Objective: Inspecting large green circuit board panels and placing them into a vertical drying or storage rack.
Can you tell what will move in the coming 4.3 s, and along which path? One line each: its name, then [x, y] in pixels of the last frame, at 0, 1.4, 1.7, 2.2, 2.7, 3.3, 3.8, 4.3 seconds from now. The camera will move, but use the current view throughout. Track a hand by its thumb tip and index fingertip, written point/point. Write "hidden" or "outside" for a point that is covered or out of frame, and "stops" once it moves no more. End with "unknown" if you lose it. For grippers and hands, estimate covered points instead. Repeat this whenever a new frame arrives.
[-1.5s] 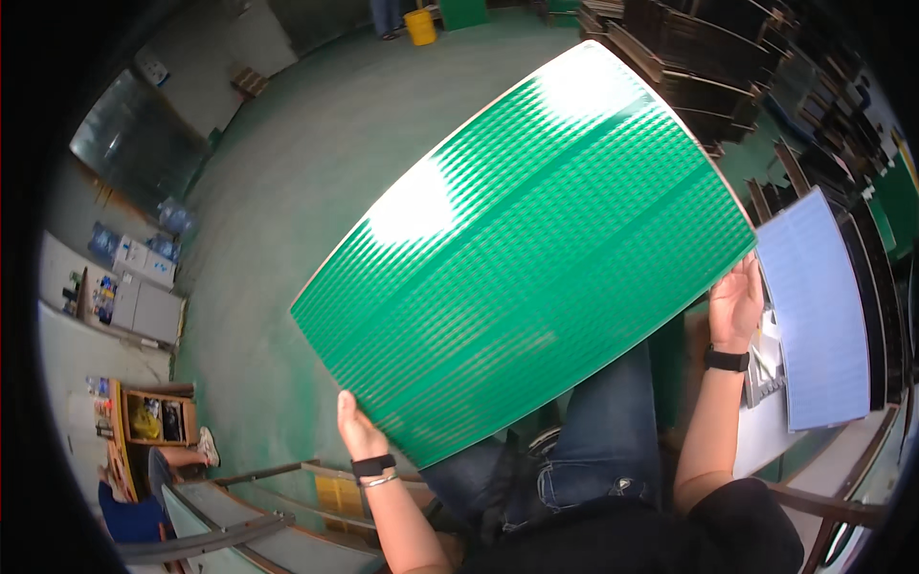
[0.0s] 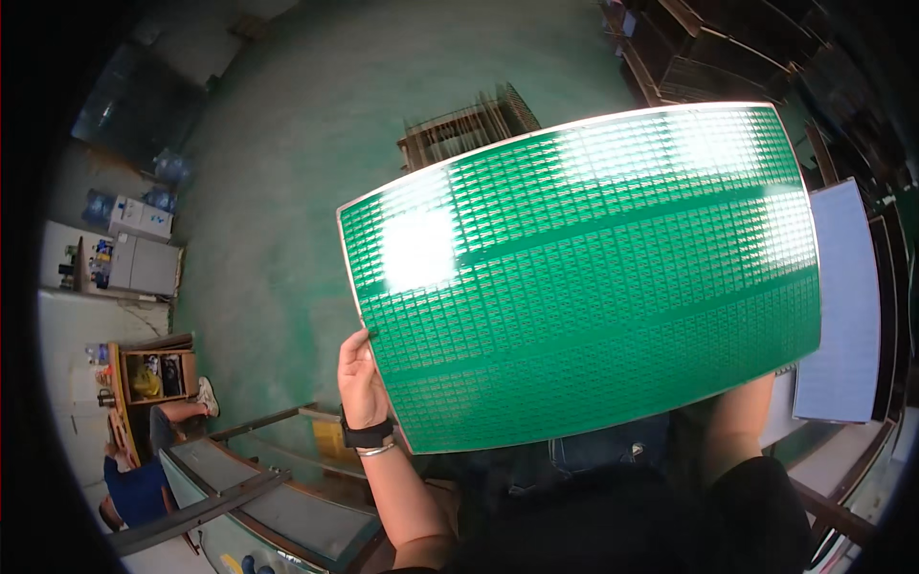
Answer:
green circuit board panel: [589, 280] [498, 137] [426, 168] [438, 205] [433, 201] hidden hidden hidden
left hand: [370, 350]/[367, 328] [437, 316]/[423, 307] [404, 335]/[407, 315] [404, 332]/[408, 318] [404, 330]/[408, 317] [403, 332]/[409, 319] [399, 328]/[409, 318] [393, 331]/[402, 322]
right hand: [785, 222]/[769, 196] [558, 254]/[555, 217] [467, 213]/[470, 182] [466, 235]/[468, 202] [462, 221]/[462, 176] [456, 235]/[454, 210] [704, 262]/[716, 250] [671, 313]/[677, 305]

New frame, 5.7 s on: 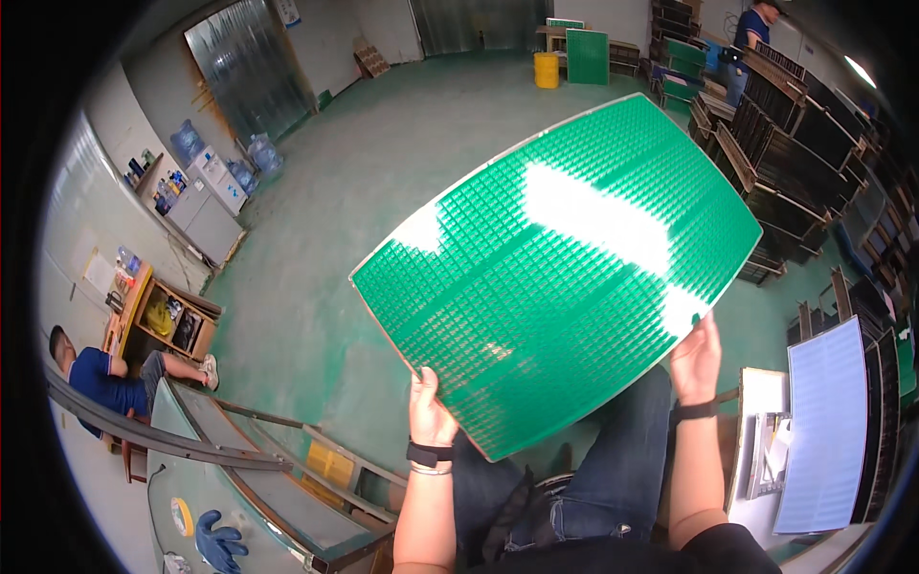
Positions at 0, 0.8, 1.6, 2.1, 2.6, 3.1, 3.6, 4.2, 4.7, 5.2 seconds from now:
green circuit board panel: [560, 273] [580, 322] [572, 333] [565, 329] [590, 353] [618, 354] [583, 279] [487, 286] [493, 295] [496, 289]
left hand: [429, 368]/[432, 349] [392, 360]/[398, 352] [386, 365]/[391, 357] [357, 357]/[366, 351] [396, 374]/[392, 355] [404, 379]/[406, 364] [447, 378]/[448, 367] [433, 387]/[439, 381] stops
right hand: [712, 316]/[697, 299] [784, 337]/[772, 324] [771, 346]/[757, 333] [769, 333]/[763, 319] [778, 312]/[763, 299] [784, 316]/[768, 300] [676, 345]/[635, 317] [506, 313]/[511, 288] [515, 315]/[520, 288] [511, 306]/[516, 274]

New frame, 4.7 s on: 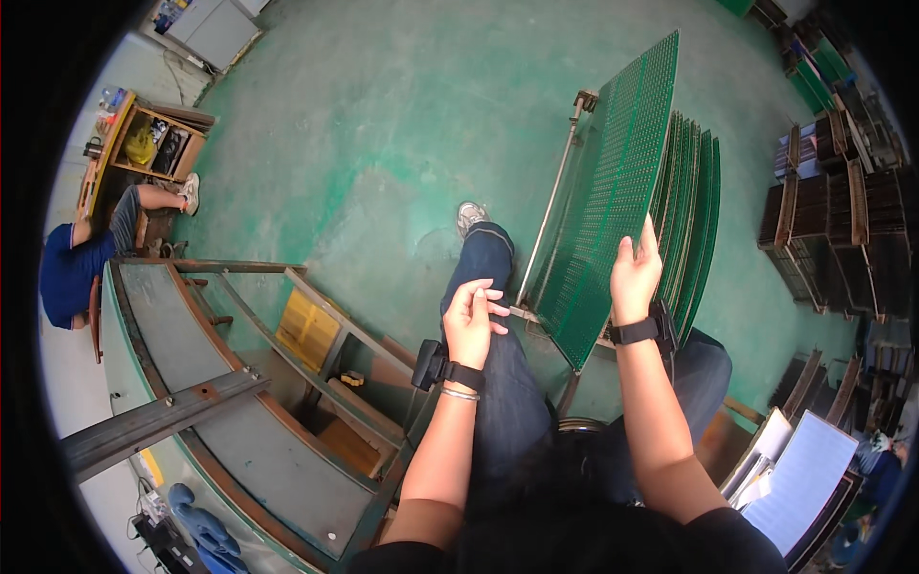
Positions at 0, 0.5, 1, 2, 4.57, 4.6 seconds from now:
right hand: [626, 239]/[645, 208] [619, 220]/[641, 183] [610, 223]/[634, 186] [558, 221]/[573, 191] [842, 423]/[857, 397] [816, 401]/[828, 379]

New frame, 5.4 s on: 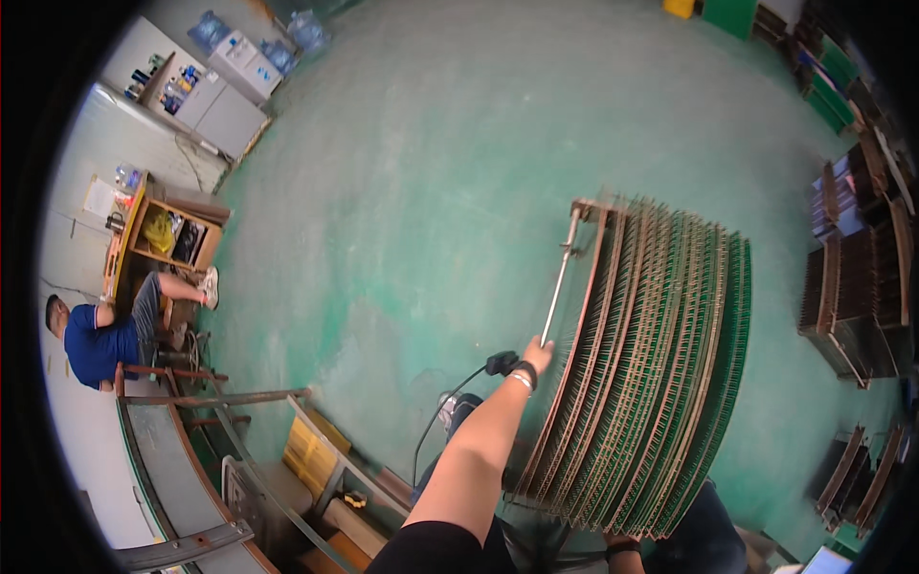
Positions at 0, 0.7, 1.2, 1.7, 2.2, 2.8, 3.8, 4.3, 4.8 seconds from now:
metal rack of green panels: [639, 366] [593, 316] [410, 308] stops
left hand: [552, 340]/[542, 336] [491, 331]/[489, 343] [358, 362]/[375, 357] [357, 401]/[359, 391] [478, 488]/[477, 482] [501, 469]/[499, 469] unknown
right hand: [640, 506]/[630, 492] [678, 425]/[666, 414] [564, 350]/[563, 335] [641, 485]/[639, 471] [708, 536]/[715, 529] [703, 511]/[706, 504] [825, 457]/[816, 457] unknown

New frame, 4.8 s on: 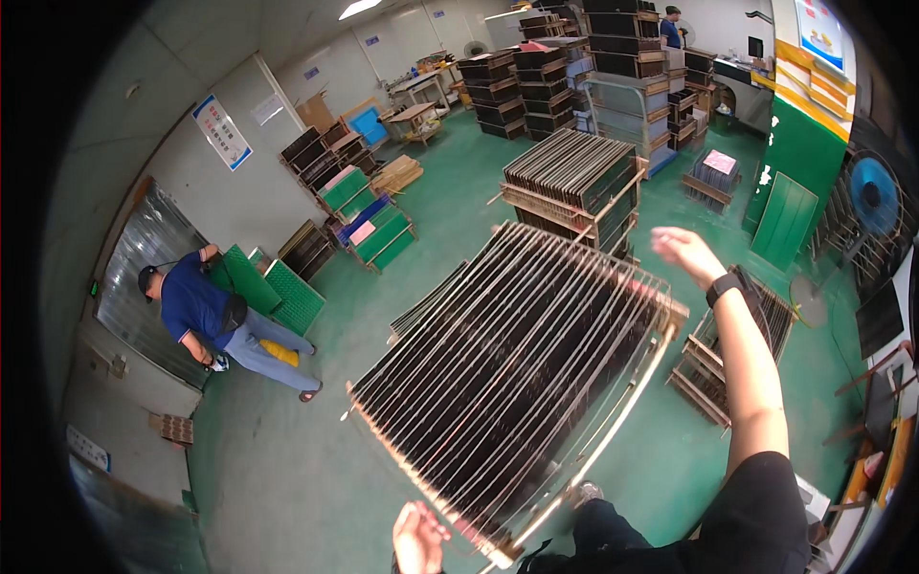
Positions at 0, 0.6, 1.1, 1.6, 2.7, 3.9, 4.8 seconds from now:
metal rack of black panels: [510, 380] [454, 542] outside outside outside outside outside
left hand: [410, 507]/[421, 514] outside outside outside outside outside outside
right hand: [664, 243]/[654, 235] [569, 466]/[562, 467] outside outside outside outside outside

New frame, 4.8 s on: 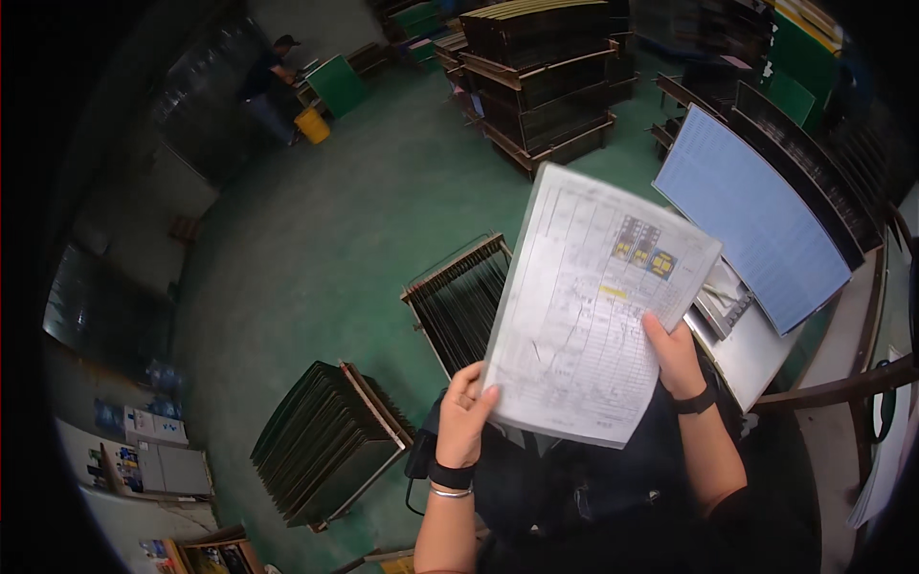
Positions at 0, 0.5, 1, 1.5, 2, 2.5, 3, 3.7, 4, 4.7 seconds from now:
metal rack of black panels: [471, 309] [471, 309] [471, 309] [471, 309] [471, 309] [471, 309] [471, 309] [472, 326] [472, 329] [438, 325]
paper form in plastic sleeve: [592, 304] [544, 290] [544, 317] [550, 310] [574, 299] [638, 265] [752, 261] [767, 267] stops
left hand: [498, 387]/[493, 364] [454, 346]/[452, 324] [433, 303]/[437, 310] [396, 321]/[401, 301] [497, 390]/[503, 367] [550, 390]/[555, 370] [511, 412]/[518, 404] [526, 419]/[523, 407] [518, 431]/[514, 413] [469, 342]/[476, 330]
right hand: [645, 318]/[633, 306] [684, 312]/[668, 289] [643, 378]/[627, 361] [644, 373]/[628, 361] [630, 390]/[613, 379] [699, 344]/[691, 328] [780, 312]/[799, 310] [542, 327]/[544, 324] [548, 338]/[549, 333] [614, 291]/[607, 283]

